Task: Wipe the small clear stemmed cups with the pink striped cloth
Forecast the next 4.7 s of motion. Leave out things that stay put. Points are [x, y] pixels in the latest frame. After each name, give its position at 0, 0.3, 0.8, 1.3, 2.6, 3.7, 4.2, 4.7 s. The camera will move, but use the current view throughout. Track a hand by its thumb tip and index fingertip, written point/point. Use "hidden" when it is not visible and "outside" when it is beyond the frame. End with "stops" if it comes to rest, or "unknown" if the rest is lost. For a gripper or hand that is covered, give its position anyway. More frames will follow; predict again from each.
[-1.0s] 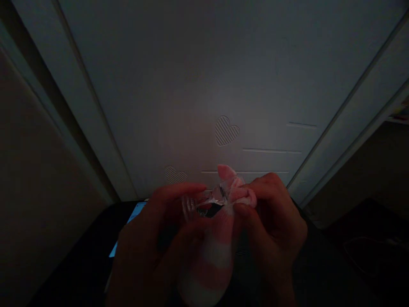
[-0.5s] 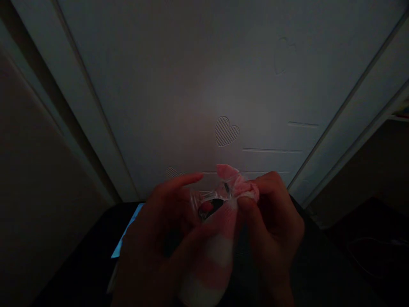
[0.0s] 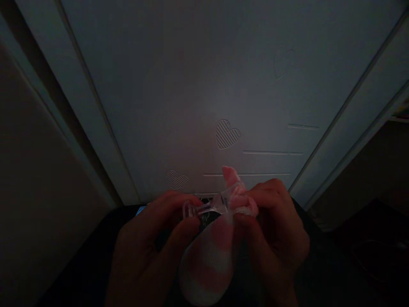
pink and white striped cloth: [217, 240] [223, 245] [224, 247] [221, 241] [221, 242] [222, 247] stops
left hand: [198, 213]/[206, 216] [206, 220]/[208, 211] [210, 220]/[200, 205] [201, 213]/[204, 220] unknown

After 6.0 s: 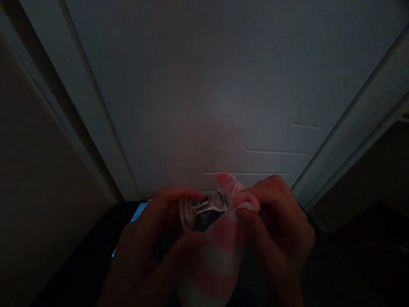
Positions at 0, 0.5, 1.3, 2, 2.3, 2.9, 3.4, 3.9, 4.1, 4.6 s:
pink and white striped cloth: [221, 243] [220, 241] [223, 247] [222, 265] [222, 247] [224, 234] [223, 236] [224, 239] stops

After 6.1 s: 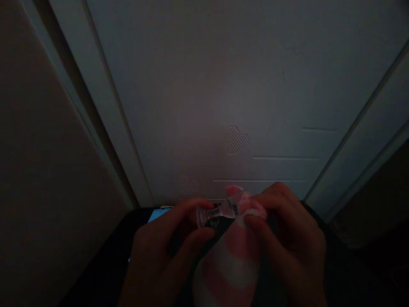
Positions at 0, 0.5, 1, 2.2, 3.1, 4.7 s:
left hand: [207, 220]/[213, 214] [209, 229]/[210, 238] [209, 233]/[214, 215] [210, 227]/[219, 208] [206, 228]/[206, 210] unknown

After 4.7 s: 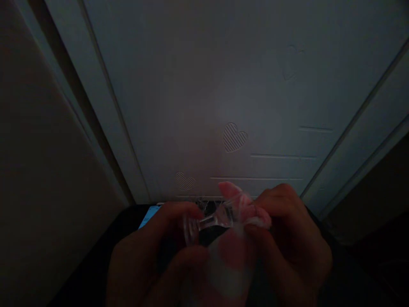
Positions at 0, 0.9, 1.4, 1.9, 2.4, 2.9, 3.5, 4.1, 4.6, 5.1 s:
right hand: [243, 222]/[246, 226] [246, 214]/[245, 221] [240, 220]/[243, 226] [243, 219]/[246, 223] [247, 214]/[246, 221] [243, 218]/[243, 218] stops

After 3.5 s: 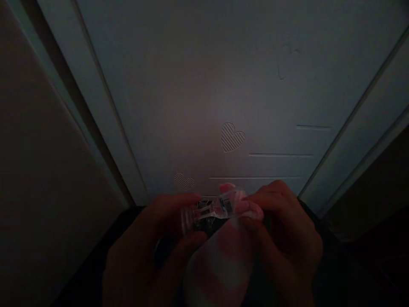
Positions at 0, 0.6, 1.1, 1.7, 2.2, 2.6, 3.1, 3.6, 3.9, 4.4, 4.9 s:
small clear stemmed cup: [216, 209] [217, 208] [216, 209] [216, 210] [220, 206] [218, 212] [222, 207] [219, 206] [217, 205] [194, 201] [209, 207]
pink and white striped cloth: [226, 247] [227, 245] [226, 247] [226, 247] [229, 247] [228, 245] [230, 244] [229, 243] [229, 247] [238, 242] [238, 242]
left hand: [199, 225]/[194, 198] [198, 228]/[188, 191] unknown
right hand: [240, 214]/[240, 216] [241, 212]/[240, 215] [239, 214]/[239, 215] [241, 213]/[241, 215] [249, 212]/[247, 217] [243, 213]/[242, 218] [249, 210]/[246, 212] [243, 212]/[240, 208] [247, 209]/[230, 201] [246, 200]/[238, 191] [244, 207]/[236, 203]

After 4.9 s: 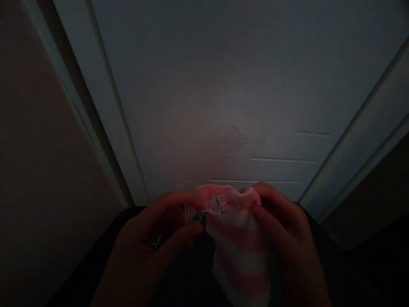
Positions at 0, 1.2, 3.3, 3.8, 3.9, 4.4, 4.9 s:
small clear stemmed cup: [212, 206] hidden hidden [219, 209] stops
pink and white striped cloth: [240, 239] [227, 231] [232, 236] [233, 231] [232, 231] [234, 240] [236, 239]
right hand: [246, 206]/[238, 202] [250, 222]/[240, 217] [238, 216]/[240, 224] [240, 213]/[240, 211] [241, 213]/[238, 212] [240, 216]/[240, 213] [242, 213]/[242, 213]

